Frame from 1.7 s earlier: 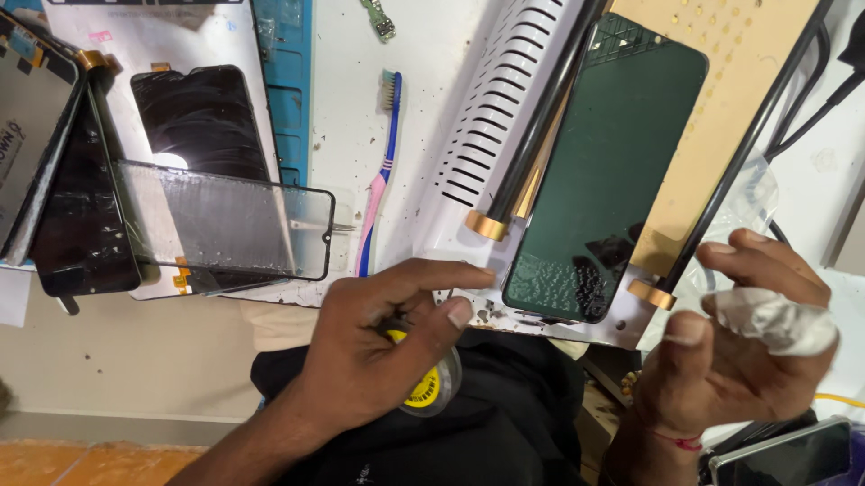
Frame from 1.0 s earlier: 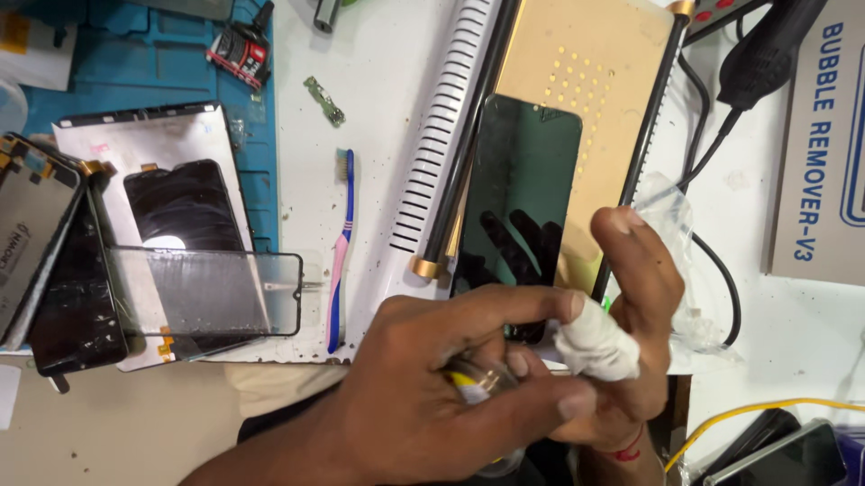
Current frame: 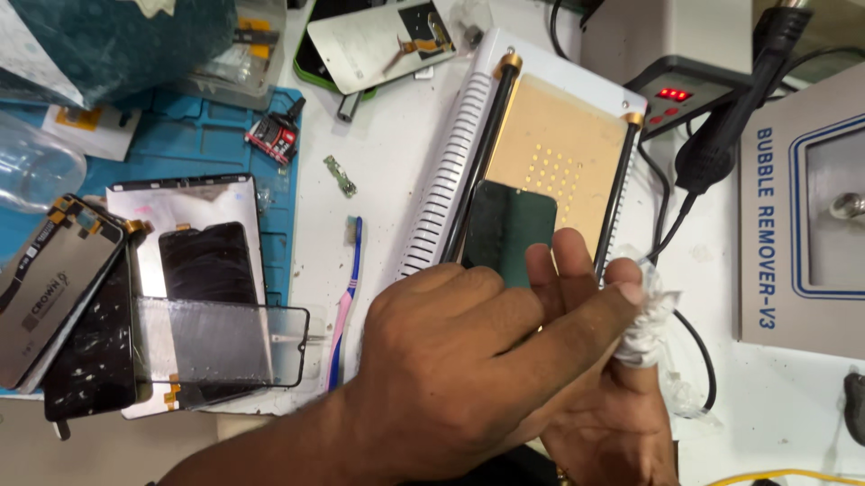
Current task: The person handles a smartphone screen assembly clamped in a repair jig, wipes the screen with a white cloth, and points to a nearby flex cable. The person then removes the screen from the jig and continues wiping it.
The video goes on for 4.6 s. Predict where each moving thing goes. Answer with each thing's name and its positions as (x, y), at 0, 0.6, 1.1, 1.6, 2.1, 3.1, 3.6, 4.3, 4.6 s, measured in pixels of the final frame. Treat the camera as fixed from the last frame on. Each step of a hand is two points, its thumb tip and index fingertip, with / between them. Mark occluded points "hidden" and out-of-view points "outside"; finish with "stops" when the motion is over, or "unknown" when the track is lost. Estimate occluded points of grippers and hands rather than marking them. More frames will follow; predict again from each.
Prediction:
white cloth: (646, 317) (556, 325) (533, 352) (523, 344) (543, 320) (539, 402) (546, 346) (337, 259) (308, 263)
clear wire spool with yellow label: hidden hidden (446, 371) (427, 336) (439, 376) hidden hidden (220, 310) (216, 323)
left hand: (589, 335)/(620, 289) (510, 294)/(514, 269) (498, 349)/(512, 308) (499, 311)/(499, 287) (509, 331)/(522, 268) (547, 389)/(564, 345) (500, 426)/(514, 374) (294, 205)/(284, 198) (284, 207)/(268, 202)
right hand: (625, 407)/(609, 276) (497, 464)/(520, 299) (476, 401)/(503, 301) (467, 387)/(487, 303) (476, 392)/(501, 292) (471, 386)/(485, 308) (479, 359)/(519, 283) (560, 383)/(563, 336) (546, 383)/(570, 344)

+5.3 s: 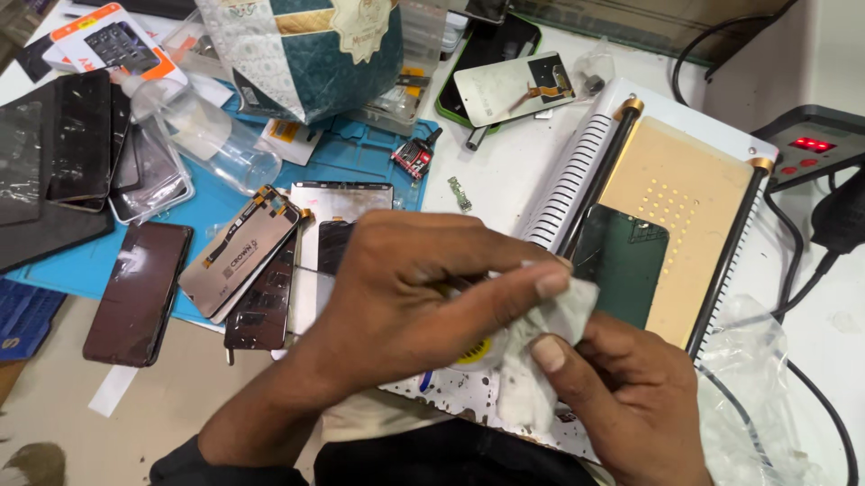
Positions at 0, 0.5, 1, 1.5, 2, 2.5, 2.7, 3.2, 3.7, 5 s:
white cloth: (543, 344) (534, 302) (500, 300) (526, 309) (531, 349) (524, 348) (534, 355) (550, 365) (539, 340) (520, 344)
clear wire spool with yellow label: (469, 337) (428, 332) (414, 354) (353, 281) hidden hidden hidden (422, 415) (428, 424) (427, 337)
left hand: (543, 279)/(553, 263) (505, 267)/(512, 250) (501, 269)/(520, 249) (402, 192)/(412, 188) (507, 345)/(566, 294) (499, 315)/(558, 291) (484, 340)/(539, 316) (516, 392)/(531, 378) (516, 391)/(443, 385) (535, 326)/(516, 328)
right hand: (545, 354)/(532, 329) (590, 325)/(572, 283) (504, 359)/(494, 287) (550, 340)/(525, 321) (552, 364)/(529, 341) (526, 396)/(508, 392) (534, 378)/(525, 352) (537, 392)/(539, 344) (559, 342)/(532, 299) (521, 380)/(510, 369)

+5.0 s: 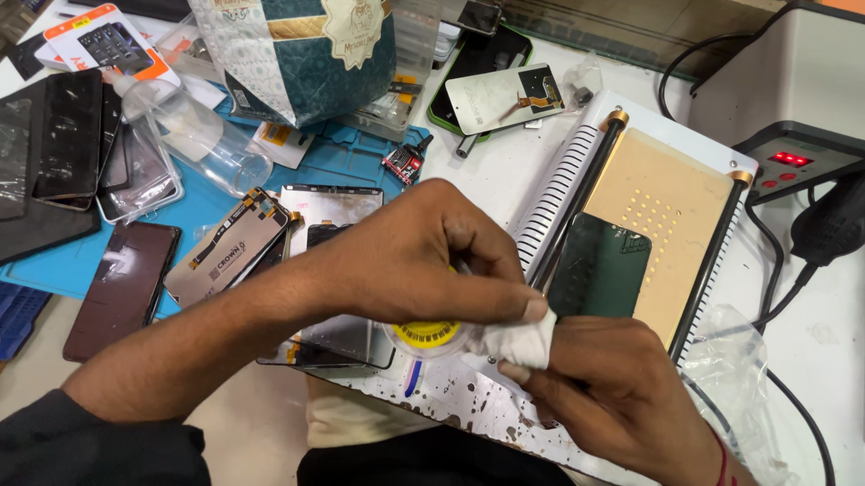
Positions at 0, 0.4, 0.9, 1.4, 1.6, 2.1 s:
white cloth: (516, 337) (514, 389) (669, 279) (538, 301) (531, 304) (556, 352)
clear wire spool with yellow label: (427, 325) (434, 346) (426, 339) (443, 329) (443, 327) (426, 315)
left hand: (532, 315)/(514, 320) (531, 348)/(523, 357) (511, 271)/(497, 322) (553, 263)/(517, 318) (549, 264)/(511, 312) (514, 262)/(495, 294)
right hand: (516, 375)/(506, 364) (509, 398)/(496, 379) (666, 295)/(649, 262) (536, 302)/(505, 300) (535, 317)/(495, 303) (593, 340)/(522, 362)

